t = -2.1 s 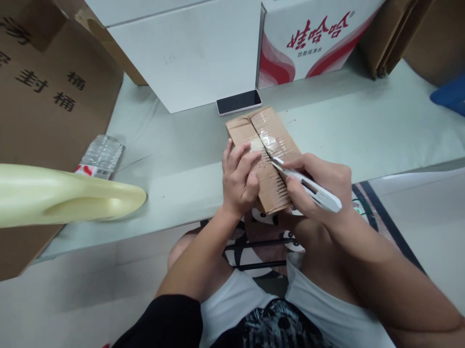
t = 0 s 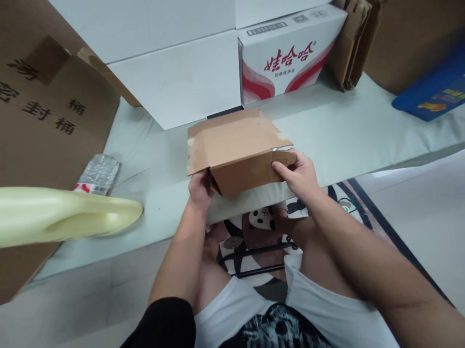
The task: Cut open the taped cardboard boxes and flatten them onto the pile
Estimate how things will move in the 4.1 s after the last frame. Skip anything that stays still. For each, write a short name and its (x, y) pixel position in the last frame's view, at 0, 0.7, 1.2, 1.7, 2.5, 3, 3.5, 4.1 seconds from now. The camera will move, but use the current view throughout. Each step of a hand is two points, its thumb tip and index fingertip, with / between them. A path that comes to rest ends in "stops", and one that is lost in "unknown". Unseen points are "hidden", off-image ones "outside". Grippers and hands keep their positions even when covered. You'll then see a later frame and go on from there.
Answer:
small brown cardboard box: (240, 153) (236, 150) (241, 171) (226, 169) (236, 142) (281, 92) (351, 12) (351, 12)
right hand: (271, 165)/(278, 163) (280, 154)/(288, 136) (292, 159)/(287, 145) (281, 154)/(288, 139) (286, 152)/(285, 155) unknown

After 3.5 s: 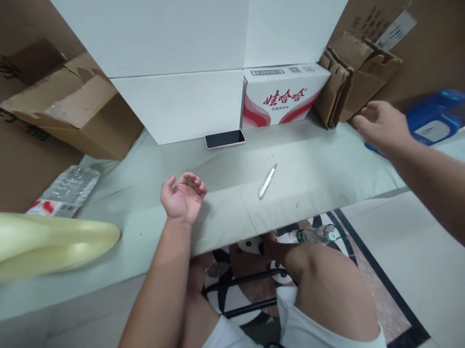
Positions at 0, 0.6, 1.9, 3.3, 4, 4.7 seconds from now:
small brown cardboard box: (80, 114) (80, 114) (189, 171) (226, 198) (223, 205) (208, 164)
left hand: (173, 175)/(189, 180) (137, 186)/(156, 190) (108, 214)/(105, 200) (167, 184)/(185, 173) (189, 194)/(195, 177) unknown

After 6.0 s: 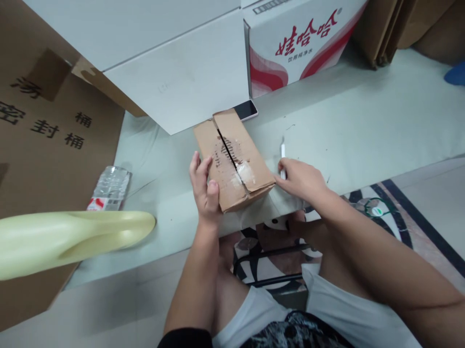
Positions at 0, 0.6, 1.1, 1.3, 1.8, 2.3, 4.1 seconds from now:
small brown cardboard box: (416, 21) (416, 21) (416, 21) (416, 21) (416, 21) (416, 21) outside
white utility knife: (283, 159) (309, 142) (297, 189) (291, 210) (286, 217) (307, 157) (269, 144)
small brown cardboard box: (232, 161) (241, 157) (239, 156) (238, 157) (240, 155) (239, 157) hidden
left hand: (213, 182)/(214, 160) (257, 199)/(255, 177) (257, 200)/(252, 181) (255, 200)/(250, 182) (261, 199)/(255, 181) (257, 197)/(253, 178) unknown
right hand: (275, 173)/(279, 172) (302, 175)/(305, 145) unknown

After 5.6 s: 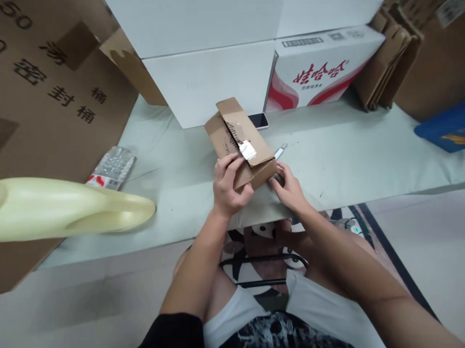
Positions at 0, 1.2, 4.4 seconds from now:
small brown cardboard box: (241, 145) (250, 151) (240, 161)
left hand: (246, 182)/(245, 160) (234, 180)/(219, 167) unknown
right hand: (269, 179)/(271, 163) (279, 176)/(291, 153) (335, 153)/(310, 159)

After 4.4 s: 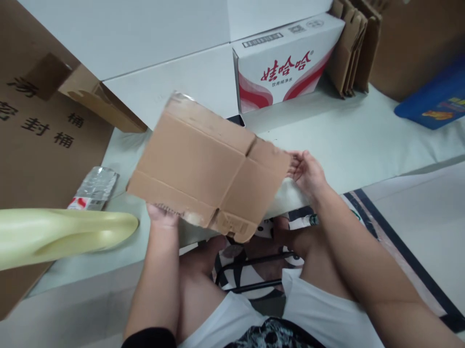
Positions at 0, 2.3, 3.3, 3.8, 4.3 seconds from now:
small brown cardboard box: (211, 169) (368, 33) hidden hidden hidden
small brown cardboard box: (102, 102) (102, 102) (102, 102) (102, 102) (75, 151)
right hand: (299, 150)/(283, 158) (357, 68)/(354, 67) unknown

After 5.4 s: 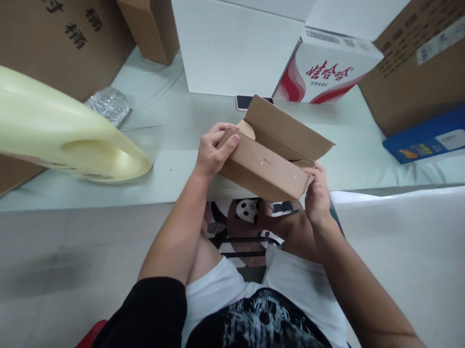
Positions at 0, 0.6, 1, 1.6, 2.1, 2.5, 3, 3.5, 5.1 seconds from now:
small brown cardboard box: (272, 150) (262, 143) (272, 154) (277, 166) (282, 172) (285, 172) (289, 171) (261, 144) (252, 180)
left hand: (241, 133)/(240, 143) (249, 132)/(235, 120) (288, 173)/(263, 143) (285, 181)/(268, 155) (283, 186)/(274, 161) (283, 184)/(272, 163) (284, 184)/(274, 166) (227, 162)/(229, 159) (258, 184)/(250, 157)
right hand: (314, 185)/(297, 174) (295, 169)/(312, 147) (323, 169)/(344, 140) (337, 171)/(336, 155) (336, 175)/(343, 168) (336, 177)/(343, 168) (333, 173)/(340, 167) (326, 183)/(310, 173) (295, 234)/(291, 218)

